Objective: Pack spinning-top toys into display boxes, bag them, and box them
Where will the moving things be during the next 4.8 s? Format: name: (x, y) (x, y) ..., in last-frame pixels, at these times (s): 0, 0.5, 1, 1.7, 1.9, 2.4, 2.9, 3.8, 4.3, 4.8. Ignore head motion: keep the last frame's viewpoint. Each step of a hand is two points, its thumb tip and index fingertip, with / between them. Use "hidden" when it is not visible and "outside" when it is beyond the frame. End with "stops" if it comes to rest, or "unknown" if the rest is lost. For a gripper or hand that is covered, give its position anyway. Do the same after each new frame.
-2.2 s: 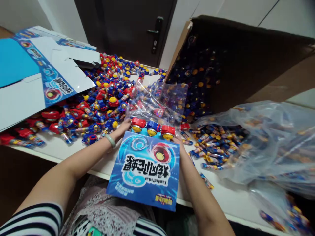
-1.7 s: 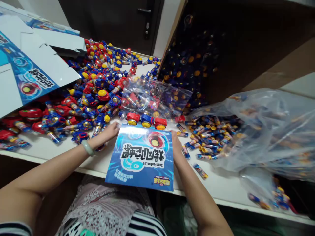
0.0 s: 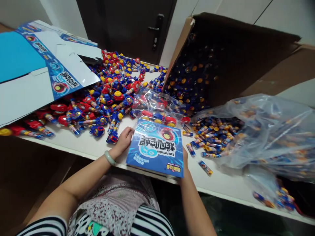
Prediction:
blue toy display box: (157, 147) (155, 148) (150, 144) (150, 143) (147, 144) (143, 154) (141, 158) stops
clear plastic wrapping bag: (158, 118) (157, 134) (147, 158) (147, 158) (145, 161) (141, 171) (134, 168) (135, 169) (139, 170) (132, 165)
left hand: (133, 133)/(133, 136) (126, 146)/(124, 151) (117, 174)/(118, 165) (122, 169)/(121, 172) (104, 160)/(104, 160) (90, 176)/(87, 172) (93, 161)/(97, 162) (94, 171)/(99, 172) (81, 172)/(84, 170) (89, 178)/(87, 176)

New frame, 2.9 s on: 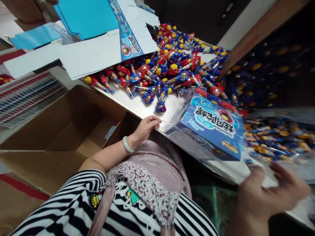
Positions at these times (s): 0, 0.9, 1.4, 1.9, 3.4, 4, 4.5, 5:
clear plastic wrapping bag: (204, 134) (208, 135) (198, 141) (188, 135) (200, 145) (200, 143) (199, 142) (194, 142)
left hand: (162, 119)/(161, 122) (163, 127)/(163, 130) (152, 124)/(149, 125) (159, 131)/(156, 129) (150, 128)/(154, 129) (150, 138)/(153, 135) (149, 138)/(157, 133) (150, 138)/(157, 134)
right hand: (239, 157)/(246, 156) (164, 125)/(164, 127) unknown

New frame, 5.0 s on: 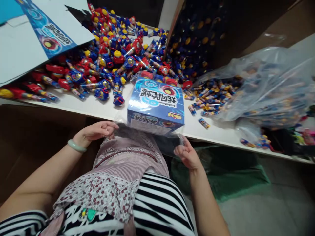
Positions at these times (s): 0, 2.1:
blue toy display box: (157, 105) (160, 96)
clear plastic wrapping bag: (154, 119) (159, 102)
left hand: (110, 132)/(120, 125) (139, 98)/(139, 99)
right hand: (181, 150)/(179, 134) (170, 109)/(170, 109)

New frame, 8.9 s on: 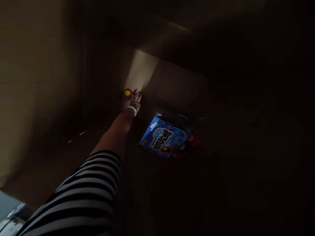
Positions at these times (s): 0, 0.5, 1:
red spinning-top toy: (130, 94) (130, 97) (129, 103)

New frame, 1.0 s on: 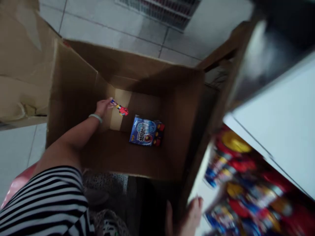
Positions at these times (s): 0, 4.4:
left hand: (109, 98)/(112, 102) outside
right hand: (166, 203)/(193, 202) outside

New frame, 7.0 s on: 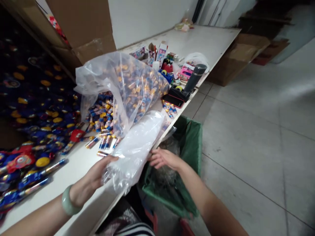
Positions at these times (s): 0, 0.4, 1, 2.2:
pack of clear plastic bags: hidden (127, 169) (44, 218) (3, 210)

